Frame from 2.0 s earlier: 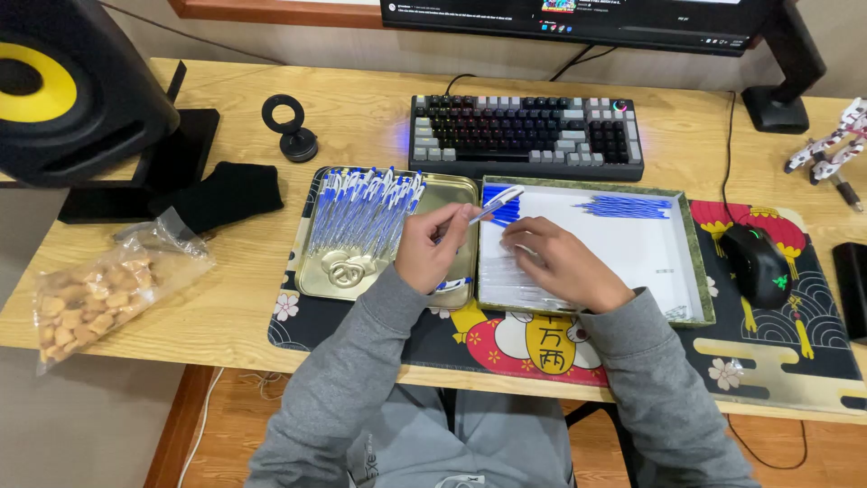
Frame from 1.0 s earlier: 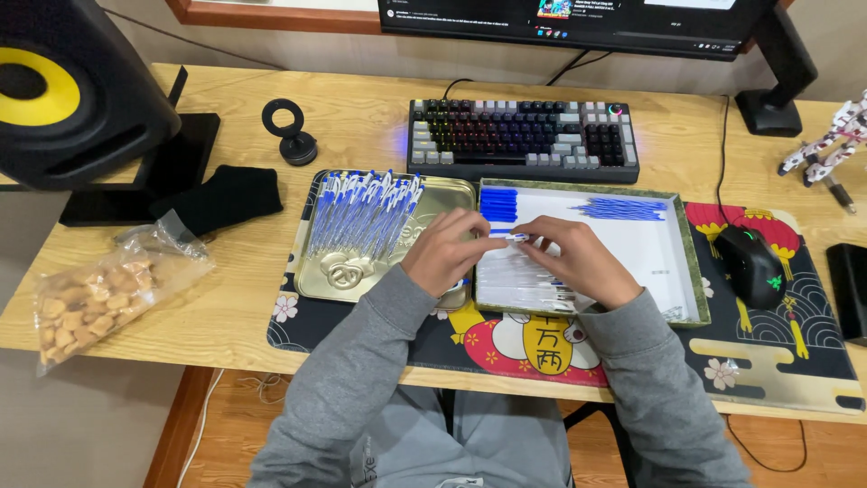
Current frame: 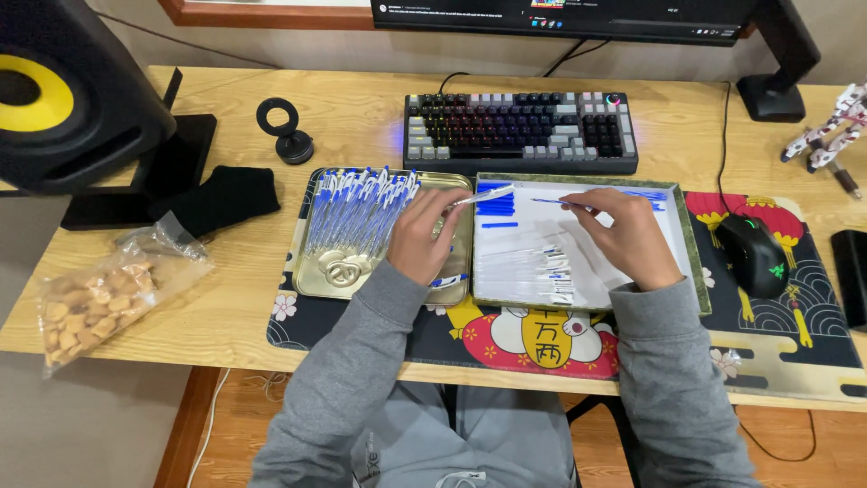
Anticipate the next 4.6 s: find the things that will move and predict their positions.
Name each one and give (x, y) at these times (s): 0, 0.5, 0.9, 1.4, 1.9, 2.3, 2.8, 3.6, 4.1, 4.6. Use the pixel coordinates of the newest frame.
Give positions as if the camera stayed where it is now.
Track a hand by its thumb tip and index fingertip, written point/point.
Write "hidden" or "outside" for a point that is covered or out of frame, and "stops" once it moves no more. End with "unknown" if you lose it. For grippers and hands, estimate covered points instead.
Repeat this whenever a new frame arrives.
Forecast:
thin blue ink refill: (566, 203) (613, 211) (614, 217) hidden hidden hidden hidden hidden hidden hidden
right hand: (572, 210)/(561, 198) (627, 217)/(622, 207) (619, 220)/(617, 212) (614, 207)/(614, 202) (605, 197)/(599, 191) (572, 218)/(573, 210) (565, 227)/(566, 207) (570, 223)/(577, 203) (575, 220)/(582, 204) (600, 212)/(611, 234)

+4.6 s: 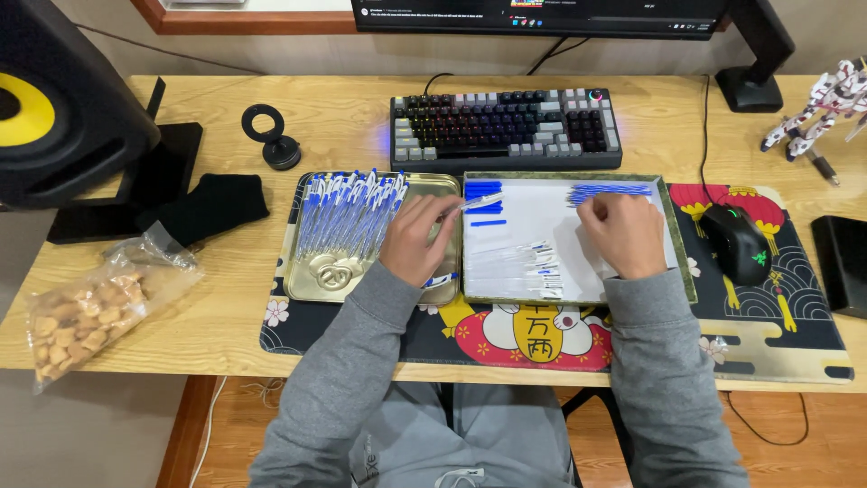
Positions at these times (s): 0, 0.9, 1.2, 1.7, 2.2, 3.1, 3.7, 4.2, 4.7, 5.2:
clear pen barrel with white clip: (463, 207) (472, 220) (475, 229) (479, 231) (482, 224) (465, 209) (469, 211) (471, 212) (515, 239) (512, 242)
left hand: (457, 212)/(465, 203) (466, 221)/(472, 213) (469, 234)/(482, 232) (470, 234)/(485, 231) (472, 228)/(480, 219) (458, 214)/(465, 203) (463, 217)/(469, 206) (464, 218)/(470, 207) (507, 258)/(512, 250) (512, 262)/(513, 263)
right hand: (586, 207)/(598, 228) (537, 230)/(531, 195) (527, 236)/(515, 221) (519, 243)/(513, 235) (538, 219)/(526, 215) (504, 237)/(497, 234) (488, 238)/(483, 238) (571, 238)/(565, 230) (646, 278)/(640, 268) (638, 270)/(652, 277)

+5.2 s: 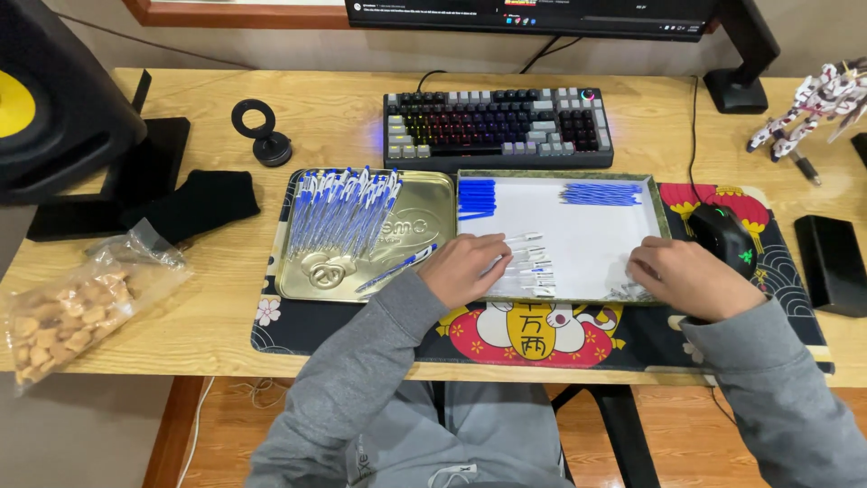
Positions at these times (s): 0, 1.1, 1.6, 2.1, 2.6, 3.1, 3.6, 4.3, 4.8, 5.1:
clear pen barrel with white clip: hidden hidden hidden hidden hidden hidden hidden (408, 195) (478, 208) (478, 206)
left hand: (507, 260)/(507, 261) (504, 253)/(509, 249) (490, 236)/(480, 240) (484, 235)/(475, 238) (403, 212)/(391, 194) (385, 212)/(382, 200) (384, 210)/(384, 203) (408, 205)/(409, 189) (476, 217)/(487, 194) (477, 219)/(488, 191)
right hand: (629, 268)/(642, 275) (514, 221)/(520, 229) (504, 233)/(516, 243) (503, 235)/(513, 241) (506, 234)/(513, 240) (506, 234)/(512, 240) (507, 233)/(512, 240) (508, 233)/(513, 244) (487, 245)/(496, 258) (484, 240)/(494, 253)

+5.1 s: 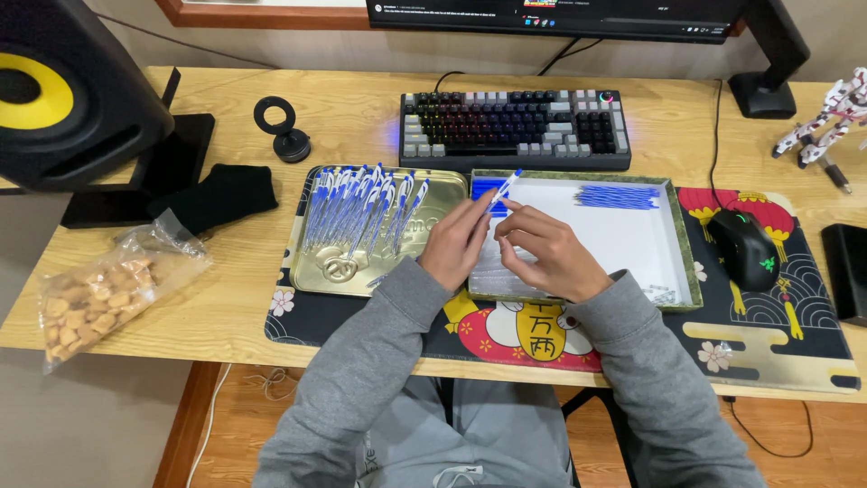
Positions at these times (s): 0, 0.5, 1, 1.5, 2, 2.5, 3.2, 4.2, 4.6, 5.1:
clear pen barrel with white clip: (489, 205) (487, 208) (485, 209) (486, 211) (494, 220) (501, 225) (471, 208) stops
blue pen plunger: hidden hidden hidden hidden hidden hidden (538, 197) (490, 237) (490, 247) (491, 248)
left hand: (489, 218)/(500, 190) (491, 221)/(498, 194) (489, 220)/(494, 194) (490, 221)/(498, 197) (497, 224)/(510, 206) (497, 228)/(510, 217) (460, 208)/(472, 223) stops
right hand: (494, 238)/(504, 251) (488, 247)/(503, 262) (488, 245)/(504, 262) (492, 240)/(507, 266) (539, 194)/(528, 236) (547, 187)/(558, 243) (548, 195)/(542, 200) (501, 237)/(491, 231) (497, 245)/(488, 244) (497, 249)/(490, 245)

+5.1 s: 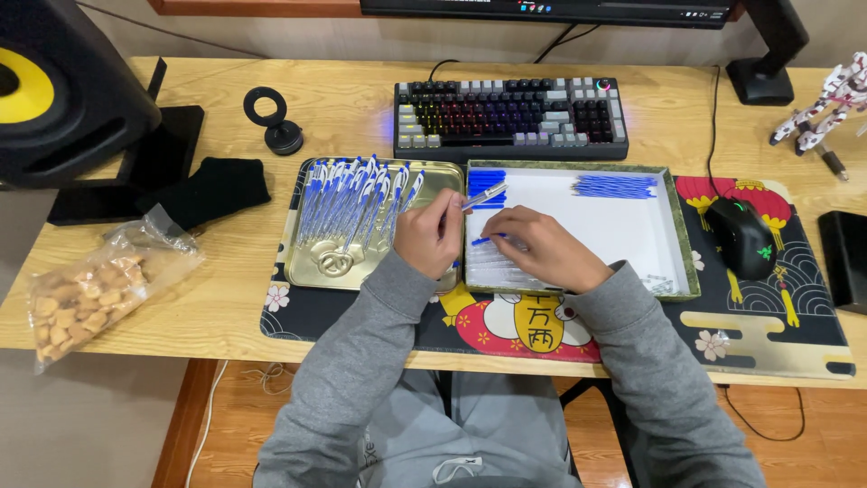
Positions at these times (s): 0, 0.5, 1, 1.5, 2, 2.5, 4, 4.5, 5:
blue pen plunger: (488, 240) (485, 231) (486, 230) (483, 229) (483, 219) hidden hidden hidden hidden
thin blue ink refill: hidden hidden hidden hidden hidden hidden hidden (515, 199) (566, 178)
left hand: (456, 198)/(466, 213) (455, 197)/(466, 214) (454, 198)/(465, 215) (458, 200)/(465, 217) (459, 200)/(465, 217) (461, 203)/(466, 217) (474, 206)/(482, 206) (470, 201)/(477, 196) (467, 196)/(478, 182)
right hand: (494, 241)/(487, 237) (496, 239)/(487, 235) (492, 239)/(485, 240) (480, 252)/(471, 250) (481, 246)/(470, 237) (482, 247)/(472, 233) (515, 220)/(502, 203) (536, 202)/(527, 196) (575, 184)/(571, 171)

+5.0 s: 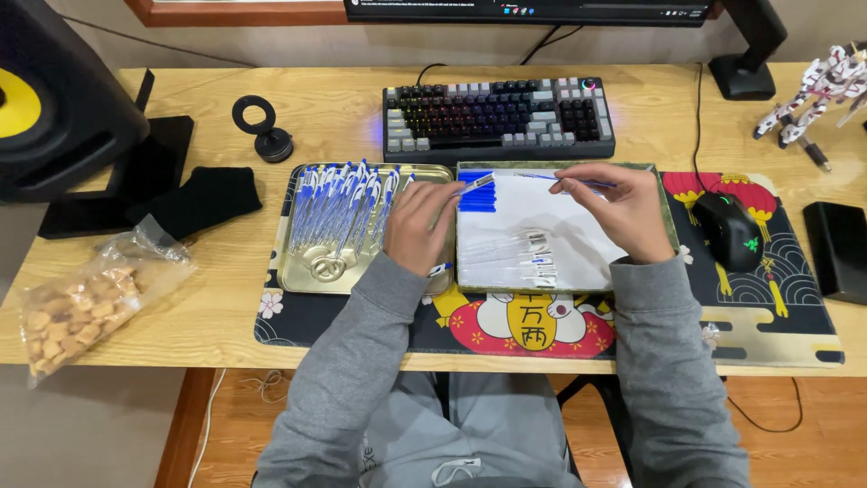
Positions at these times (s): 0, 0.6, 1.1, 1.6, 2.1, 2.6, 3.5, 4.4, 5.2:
clear pen barrel with white clip: (459, 192) (485, 216) (479, 206) (480, 209) (481, 212) (493, 226) (509, 244) (505, 242) (502, 249)
thin blue ink refill: (553, 178) (539, 210) (592, 209) (601, 198) hidden hidden hidden hidden hidden
left hand: (456, 198)/(466, 184) (481, 218)/(489, 211) (475, 213)/(481, 203) (475, 213)/(483, 204) (476, 215)/(485, 206) (486, 229)/(496, 219) (499, 242)/(508, 213) (497, 251)/(504, 241) (499, 261)/(503, 251)
right hand: (562, 183)/(557, 171) (526, 214)/(515, 207) (600, 213)/(593, 203) (606, 194)/(604, 188) (609, 194)/(603, 195) (565, 190)/(556, 204) (510, 244)/(507, 257) (606, 252)/(607, 251) (597, 252)/(584, 235)

